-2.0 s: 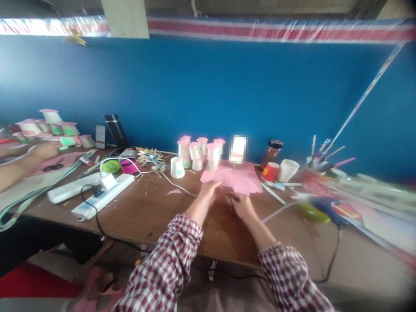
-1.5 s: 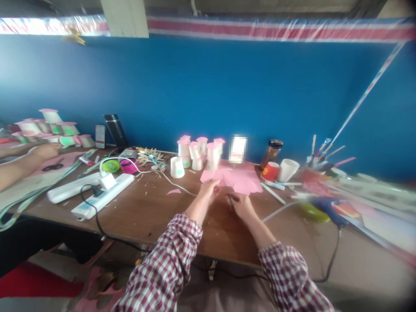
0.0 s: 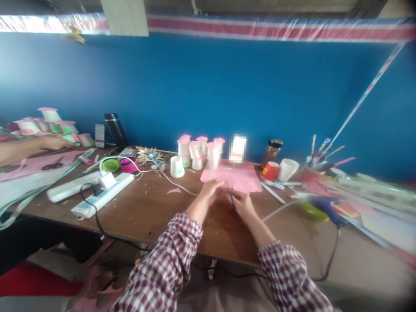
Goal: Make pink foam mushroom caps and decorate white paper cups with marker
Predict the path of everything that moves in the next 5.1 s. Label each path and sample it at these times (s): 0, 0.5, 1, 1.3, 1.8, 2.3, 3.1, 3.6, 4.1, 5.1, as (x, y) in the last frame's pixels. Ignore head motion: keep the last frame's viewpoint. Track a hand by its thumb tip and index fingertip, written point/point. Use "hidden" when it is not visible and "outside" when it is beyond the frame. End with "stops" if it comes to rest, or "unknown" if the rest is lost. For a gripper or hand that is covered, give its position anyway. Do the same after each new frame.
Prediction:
black-handled scissors: (232, 199) (232, 198) (232, 198) (232, 198) (233, 199) (235, 202) (284, 203) (258, 209) (237, 212) (234, 206)
pink foam circle cap: (226, 180) (227, 180) (227, 180) (227, 180) (227, 180) (223, 178) (223, 180) (225, 186) (228, 188) (228, 190)
left hand: (225, 181)/(222, 182) (225, 181)/(222, 182) (225, 181)/(222, 182) (226, 182)/(222, 182) (226, 182)/(222, 182) (219, 176)/(216, 177) (221, 180)/(219, 178) (225, 187)/(222, 182) (227, 189)/(225, 182) (226, 222)/(232, 219)
right hand: (228, 195)/(224, 192) (228, 195)/(224, 192) (228, 195)/(224, 192) (228, 195)/(225, 192) (228, 194)/(225, 192) (227, 199)/(231, 197) (279, 207)/(286, 207) (260, 211)/(263, 211) (244, 219)/(238, 209) unknown

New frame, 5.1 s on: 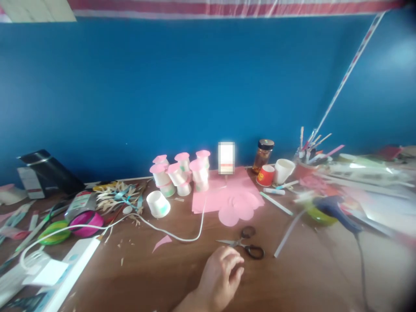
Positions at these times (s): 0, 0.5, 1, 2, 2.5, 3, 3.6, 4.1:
black-handled scissors: (242, 244) (242, 244) (242, 244) (248, 243) (270, 214) (250, 202) stops
pink foam circle cap: (229, 216) (229, 216) (229, 216) (227, 214) (226, 214) (231, 220) (229, 214) (235, 229)
white marker with green band: (276, 204) (276, 204) (276, 204) (276, 204) (276, 204) (273, 199) (270, 193) (262, 215)
left hand: (239, 269)/(245, 262) (239, 267)/(244, 263) (242, 266)/(243, 263) (224, 217)/(220, 213) (221, 218)/(218, 208) (221, 218)/(221, 211) (223, 210)/(222, 208) (229, 234)/(226, 230)

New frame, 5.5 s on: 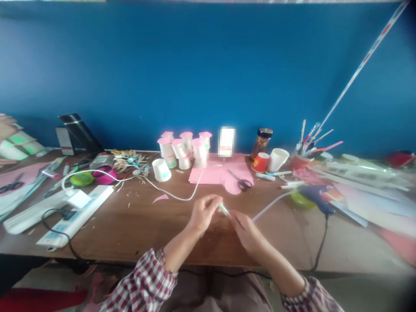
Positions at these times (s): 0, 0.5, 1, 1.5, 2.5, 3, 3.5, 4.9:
pink foam circle cap: hidden (221, 210) (221, 210) (221, 210) (221, 210) (221, 210) (221, 210) (212, 212)
white marker with green band: (225, 211) (243, 195) (255, 184) (257, 189) stops
white marker with blue band: (265, 177) (265, 177) (265, 177) (264, 177) (229, 243) (248, 240) (244, 225) (228, 215)
small translucent marker cap: hidden hidden hidden hidden (218, 243) (187, 225) (201, 206) (203, 205)
left hand: (221, 198)/(224, 203) (214, 196)/(213, 191) (210, 207)/(212, 206) (216, 218)/(220, 216) (220, 247)/(214, 242) (190, 228)/(190, 223) (206, 209)/(202, 203) (214, 227)/(218, 223)
right hand: (229, 214)/(225, 222) (250, 200)/(247, 200) (260, 181)/(259, 183) (270, 177)/(267, 176) (230, 247)/(222, 244) (251, 243)/(250, 250) (248, 229)/(243, 225) (226, 218)/(227, 216)

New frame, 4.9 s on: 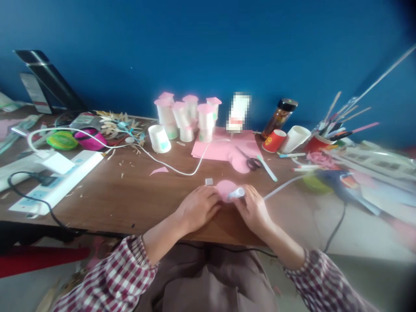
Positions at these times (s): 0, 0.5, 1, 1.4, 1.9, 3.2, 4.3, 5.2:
pink foam circle cap: (226, 190) (225, 190) (225, 189) (226, 190) (226, 190) (224, 198) (234, 195) (237, 202)
white marker with blue band: (236, 194) (235, 193) (233, 193) (234, 193) (233, 194) (248, 184) (258, 188) (258, 188)
left hand: (220, 205)/(224, 201) (220, 206)/(223, 201) (220, 206)/(223, 202) (220, 206)/(224, 201) (220, 206)/(223, 200) (217, 202)/(215, 189) (226, 198)/(221, 195) (229, 208)/(229, 210)
right hand: (233, 197)/(234, 195) (233, 197)/(234, 196) (231, 197)/(232, 198) (233, 197)/(232, 197) (231, 197)/(231, 198) (241, 196)/(240, 189) (237, 198)/(238, 193) (241, 201)/(240, 207)

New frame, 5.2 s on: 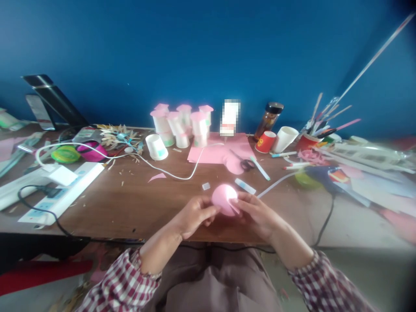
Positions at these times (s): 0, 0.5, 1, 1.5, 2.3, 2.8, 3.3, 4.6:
left hand: (223, 207)/(224, 210) (225, 203)/(225, 197) (225, 203)/(225, 197) (224, 199)/(226, 198) (226, 202)/(225, 196) (228, 209)/(221, 198) (227, 209)/(218, 191) (220, 200)/(214, 189)
right hand: (233, 200)/(233, 205) (231, 195)/(228, 199) (231, 193)/(230, 199) (231, 191)/(232, 196) (235, 190)/(229, 193) (229, 195)/(231, 187) (230, 193)/(232, 185) (229, 192)/(234, 183)

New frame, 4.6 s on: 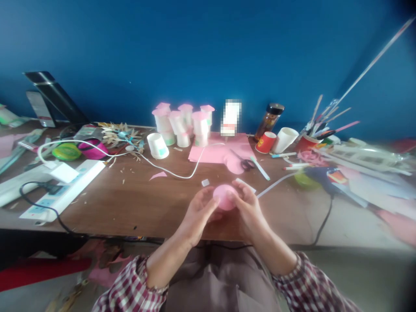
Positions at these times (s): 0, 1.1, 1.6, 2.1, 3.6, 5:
black-handled scissors: (246, 163) (246, 163) (246, 163) (246, 163) (246, 163) (253, 159)
pink foam circle cap: (225, 197) (219, 190) (217, 191) (217, 188) (221, 196) hidden
left hand: (220, 198)/(215, 188) (216, 196)/(210, 185) (215, 193)/(207, 185) (214, 193)/(207, 183) (220, 196)/(210, 185) unknown
right hand: (230, 191)/(235, 182) (227, 195)/(230, 187) (226, 201)/(235, 183) (227, 197)/(224, 200) (222, 206)/(220, 210) (256, 171)/(252, 165)

